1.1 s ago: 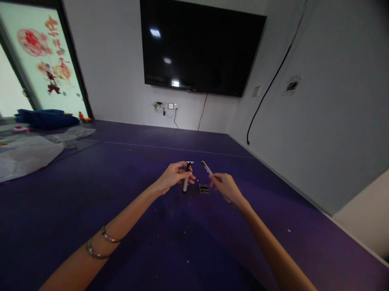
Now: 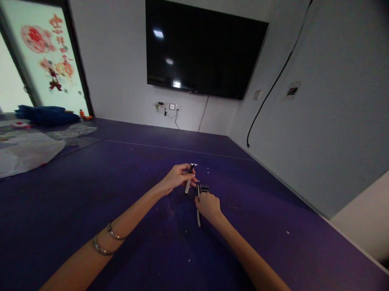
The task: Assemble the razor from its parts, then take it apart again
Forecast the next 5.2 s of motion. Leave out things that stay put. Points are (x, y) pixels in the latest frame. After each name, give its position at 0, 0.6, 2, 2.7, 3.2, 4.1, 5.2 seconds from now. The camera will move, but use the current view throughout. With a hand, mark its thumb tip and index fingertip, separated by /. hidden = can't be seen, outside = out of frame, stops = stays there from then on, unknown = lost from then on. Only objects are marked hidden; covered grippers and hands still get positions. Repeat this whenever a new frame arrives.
black and silver razor handle: (189, 180) (189, 183) (188, 185) (192, 187) stops
razor cartridge with green strip: hidden hidden (201, 179) (199, 173) (197, 173) stops
left hand: (197, 176)/(195, 174) (196, 179)/(194, 177) (195, 181)/(193, 178) (200, 188)/(192, 183) stops
right hand: (197, 197)/(200, 200) (207, 186)/(205, 187) (206, 181)/(200, 177) (204, 176)/(202, 171) (202, 176)/(199, 171) (202, 176)/(198, 171) (204, 175)/(201, 174)

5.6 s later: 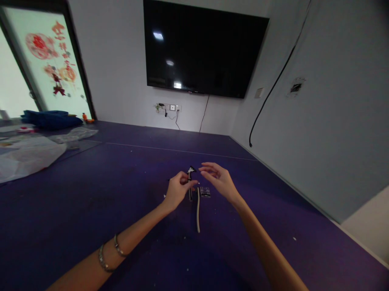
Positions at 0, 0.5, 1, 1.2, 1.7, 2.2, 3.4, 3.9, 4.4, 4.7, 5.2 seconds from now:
black and silver razor handle: (190, 185) (185, 179) (185, 181) (186, 184) (190, 203) (188, 203) (191, 204) stops
razor cartridge with green strip: (193, 169) (185, 162) (189, 162) (190, 164) (191, 190) (191, 189) (191, 188) (191, 188) hidden hidden hidden
black razor cartridge: (171, 182) (171, 182) (171, 182) (171, 182) (171, 182) (171, 182) (172, 181) (190, 176) (203, 180) (204, 181) (206, 188)
left hand: (197, 181)/(189, 181) (190, 169)/(191, 170) (192, 172)/(195, 172) (190, 170)/(190, 169) (176, 165)/(176, 166) (174, 169)/(176, 170) (169, 181)/(172, 181) (185, 177)/(189, 177) (199, 181)/(203, 180) (201, 182)/(204, 179) (203, 195)/(204, 185)
right hand: (203, 174)/(201, 166) (191, 189)/(191, 188) (185, 190)/(186, 198) (188, 191)/(189, 200) (194, 206)/(197, 214) (192, 209)/(194, 215) (209, 187)/(209, 194) (209, 181)/(205, 180) (208, 181)/(207, 180) (209, 182)/(208, 182) (211, 188)/(208, 188)

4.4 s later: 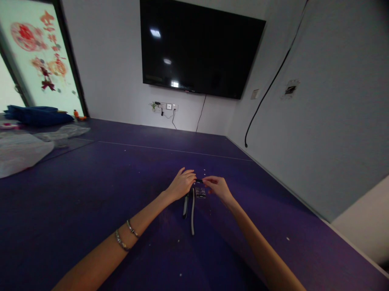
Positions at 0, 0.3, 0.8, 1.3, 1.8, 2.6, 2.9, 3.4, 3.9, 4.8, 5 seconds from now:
black and silver razor handle: (185, 205) (185, 205) (185, 205) (185, 205) (185, 205) (185, 205) (185, 205) (186, 205) (187, 202) (239, 199) (256, 205)
razor cartridge with green strip: hidden hidden hidden hidden hidden hidden hidden (186, 189) (187, 185) (233, 182) (247, 190)
black razor cartridge: (199, 180) (199, 182) (201, 188) (200, 190) (200, 193) (200, 190) hidden hidden hidden hidden hidden
left hand: (194, 181)/(198, 180) (196, 183)/(199, 180) (198, 196)/(200, 186) (200, 199)/(200, 190) (199, 199)/(199, 192) (199, 197)/(200, 189) (190, 191)/(189, 189) (190, 210)/(184, 209) (189, 207)/(184, 209) (198, 210)/(191, 212) (196, 211)/(189, 213)
right hand: (204, 181)/(202, 181) (204, 183)/(203, 183) (206, 189)/(204, 189) (205, 191)/(203, 191) (205, 192)/(202, 192) (209, 188)/(206, 188) (209, 184)/(206, 185) (201, 183)/(198, 185) (201, 188)/(199, 184) (234, 193)/(233, 193) (250, 199)/(250, 201)

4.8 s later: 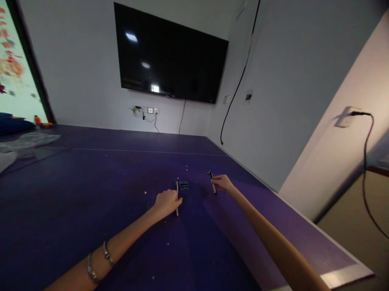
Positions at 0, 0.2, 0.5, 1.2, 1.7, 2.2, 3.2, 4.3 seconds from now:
black and silver razor handle: (213, 184) (226, 187) (230, 189) stops
white toothbrush: (177, 198) (178, 198) (178, 198) (178, 192) (194, 188) (229, 180) (237, 192) (232, 186)
pack of razor cartridges: (184, 186) (184, 186) (184, 186) (184, 186) (184, 186) (187, 185) (184, 184) (209, 191)
razor cartridge with green strip: (210, 173) (222, 178) (224, 182) stops
left hand: (181, 198)/(176, 202) (180, 199)/(174, 203) (181, 200)/(176, 203) (179, 193)/(176, 198) (195, 191)/(192, 193) (190, 186)/(186, 184) (183, 189)/(184, 179) (204, 195)/(203, 182)
right hand: (210, 182)/(210, 182) (224, 185)/(224, 186) (230, 188)/(229, 190) (215, 183)/(215, 183) (193, 182)/(194, 181) (227, 176)/(226, 178) (235, 187)/(235, 189) (213, 197)/(209, 185)

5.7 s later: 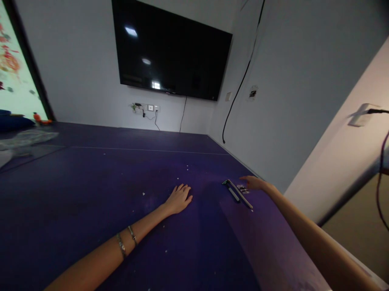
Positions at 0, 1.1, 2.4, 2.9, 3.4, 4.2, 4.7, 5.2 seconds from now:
black and silver razor handle: (233, 192) (233, 192) (233, 192) (232, 191) (231, 190) (227, 185) (192, 179) (183, 181)
razor cartridge with green strip: (225, 183) (225, 183) (225, 183) (225, 183) (225, 182) (221, 176) (186, 171) (181, 175)
left hand: (192, 196)/(191, 189) (150, 190)/(150, 184) (149, 191)/(149, 184) unknown
right hand: (245, 188)/(238, 180) (197, 194)/(197, 188) (197, 194)/(197, 187) (227, 183)/(223, 179) (235, 194)/(232, 193) (230, 189)/(227, 189) (196, 184)/(192, 186) (186, 189)/(184, 189)

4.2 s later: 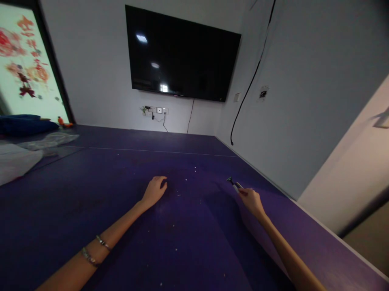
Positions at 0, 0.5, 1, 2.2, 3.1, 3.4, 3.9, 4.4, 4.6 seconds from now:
black and silver razor handle: (236, 188) (200, 181) (192, 182) (169, 191) stops
white toothbrush: (241, 188) (241, 188) (241, 188) (241, 188) (241, 194) (242, 196) (189, 194) (181, 192) (181, 192)
razor cartridge with green strip: (229, 179) (194, 172) (190, 176) (169, 180) stops
left hand: (166, 183)/(168, 179) (201, 179)/(202, 187) (196, 180)/(194, 189) (173, 186)/(166, 192) stops
right hand: (239, 192)/(235, 192) (205, 185)/(201, 188) (194, 190)/(192, 190) (250, 195)/(247, 195) unknown

